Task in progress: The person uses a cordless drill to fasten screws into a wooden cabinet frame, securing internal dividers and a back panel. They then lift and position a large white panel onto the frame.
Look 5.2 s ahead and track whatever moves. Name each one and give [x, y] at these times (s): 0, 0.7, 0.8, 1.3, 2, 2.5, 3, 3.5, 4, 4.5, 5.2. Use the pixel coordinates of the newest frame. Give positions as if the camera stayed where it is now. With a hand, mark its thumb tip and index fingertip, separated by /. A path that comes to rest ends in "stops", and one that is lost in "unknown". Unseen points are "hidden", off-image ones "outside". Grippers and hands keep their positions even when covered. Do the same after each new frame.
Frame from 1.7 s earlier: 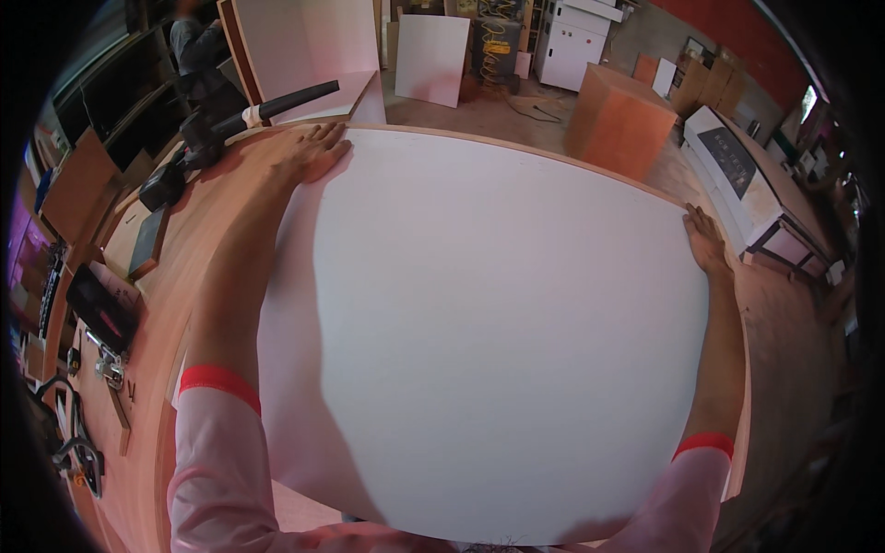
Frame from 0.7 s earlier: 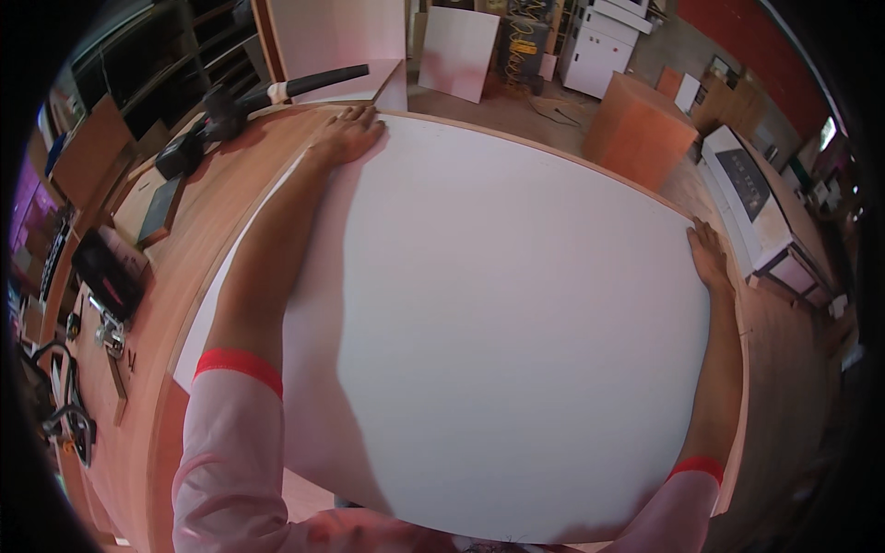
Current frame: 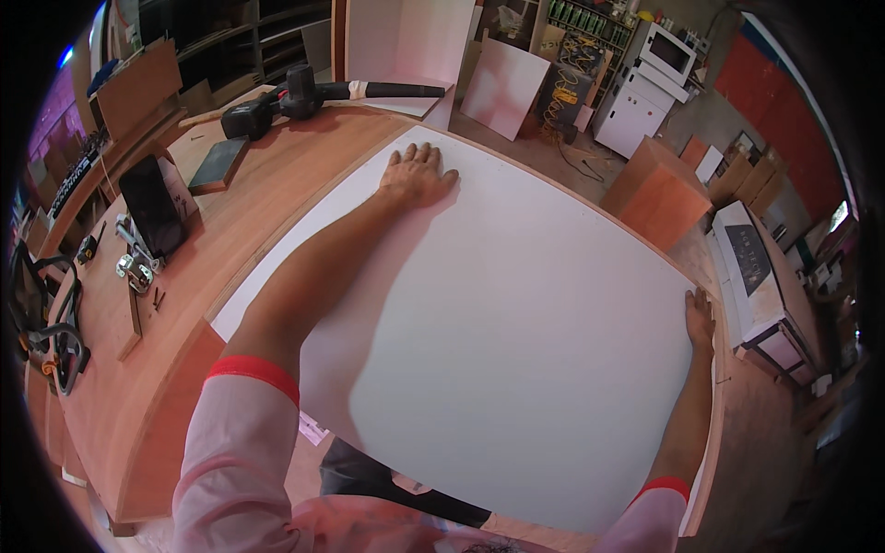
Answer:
left hand: [452, 173]/[430, 146] [446, 41]/[438, 64] [450, 79]/[440, 95] [459, 159]/[454, 143] [538, 57]/[535, 63] [519, 152]/[511, 145] [452, 129]/[437, 132] [446, 130]/[431, 135] [439, 132]/[431, 127] [434, 150]/[426, 132] [429, 284]/[423, 235]

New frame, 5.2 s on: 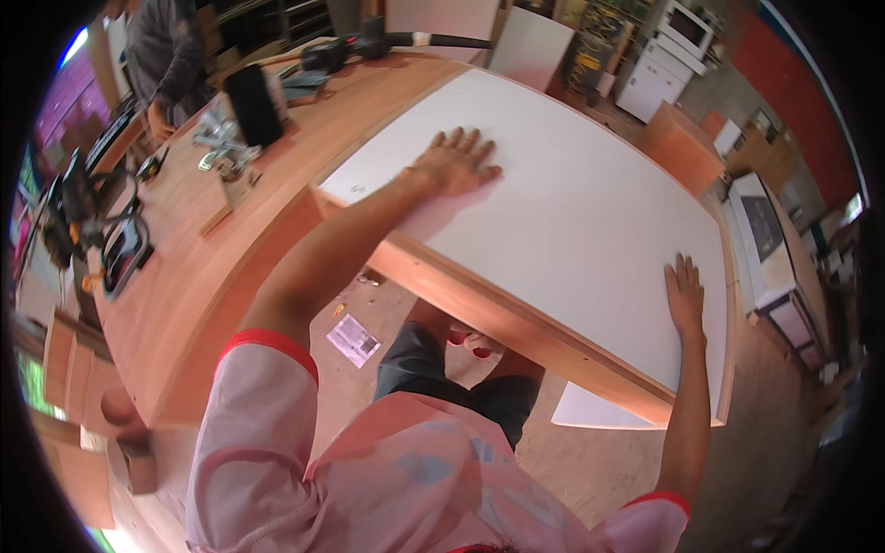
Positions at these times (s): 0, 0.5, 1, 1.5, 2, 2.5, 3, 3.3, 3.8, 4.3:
white hinged plywood lid: [567, 214] [567, 214] [567, 214] [567, 214] [595, 251] [610, 263] [619, 264] [624, 272] [622, 272] [638, 245]
left hand: [496, 171]/[487, 141] [435, 264]/[439, 219] [331, 230]/[326, 217] [369, 228]/[384, 235] [377, 219]/[384, 244] [358, 214]/[358, 208] [397, 217]/[405, 229] [473, 269]/[478, 287] [471, 278]/[483, 293] [522, 243]/[528, 261]
right hand: [668, 269]/[682, 256] [629, 393]/[656, 361] [643, 406]/[638, 391] [643, 386]/[617, 386] [655, 378]/[626, 390] [639, 371]/[611, 380] [640, 390]/[645, 391] [637, 388]/[635, 383] [641, 393]/[634, 387] [648, 406]/[652, 397]

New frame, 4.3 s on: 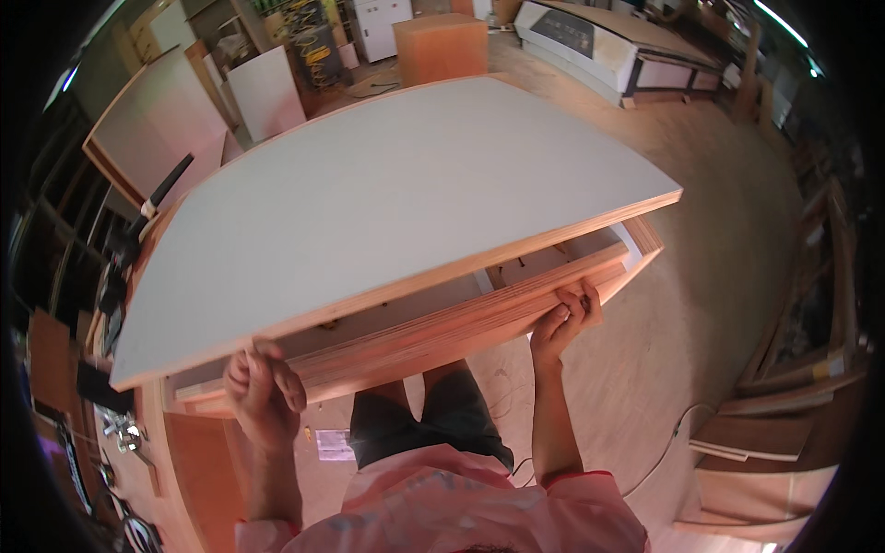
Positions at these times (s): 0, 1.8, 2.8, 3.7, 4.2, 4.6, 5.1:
white hinged plywood lid: [387, 200] [410, 62] [279, 31] stops
left hand: [246, 353]/[269, 355] [191, 54]/[203, 56] [323, 287]/[320, 287] [332, 289]/[328, 288] [339, 289]/[335, 288] [347, 294]/[345, 292] [347, 296]/[347, 292]

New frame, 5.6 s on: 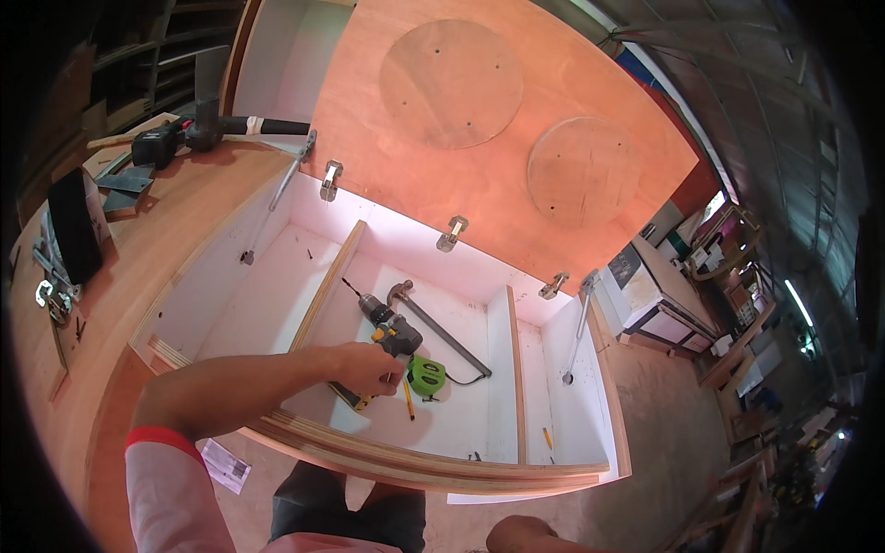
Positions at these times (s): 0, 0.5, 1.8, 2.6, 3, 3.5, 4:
black smartphone: [75, 225] [75, 225] [75, 225] [74, 212] [73, 206] [354, 265] [396, 328]
left hand: [391, 394]/[387, 386] [391, 394]/[388, 387] [257, 208]/[244, 172] [92, 219]/[46, 218] [90, 194]/[44, 202] [366, 249]/[357, 248] [421, 321]/[388, 292]

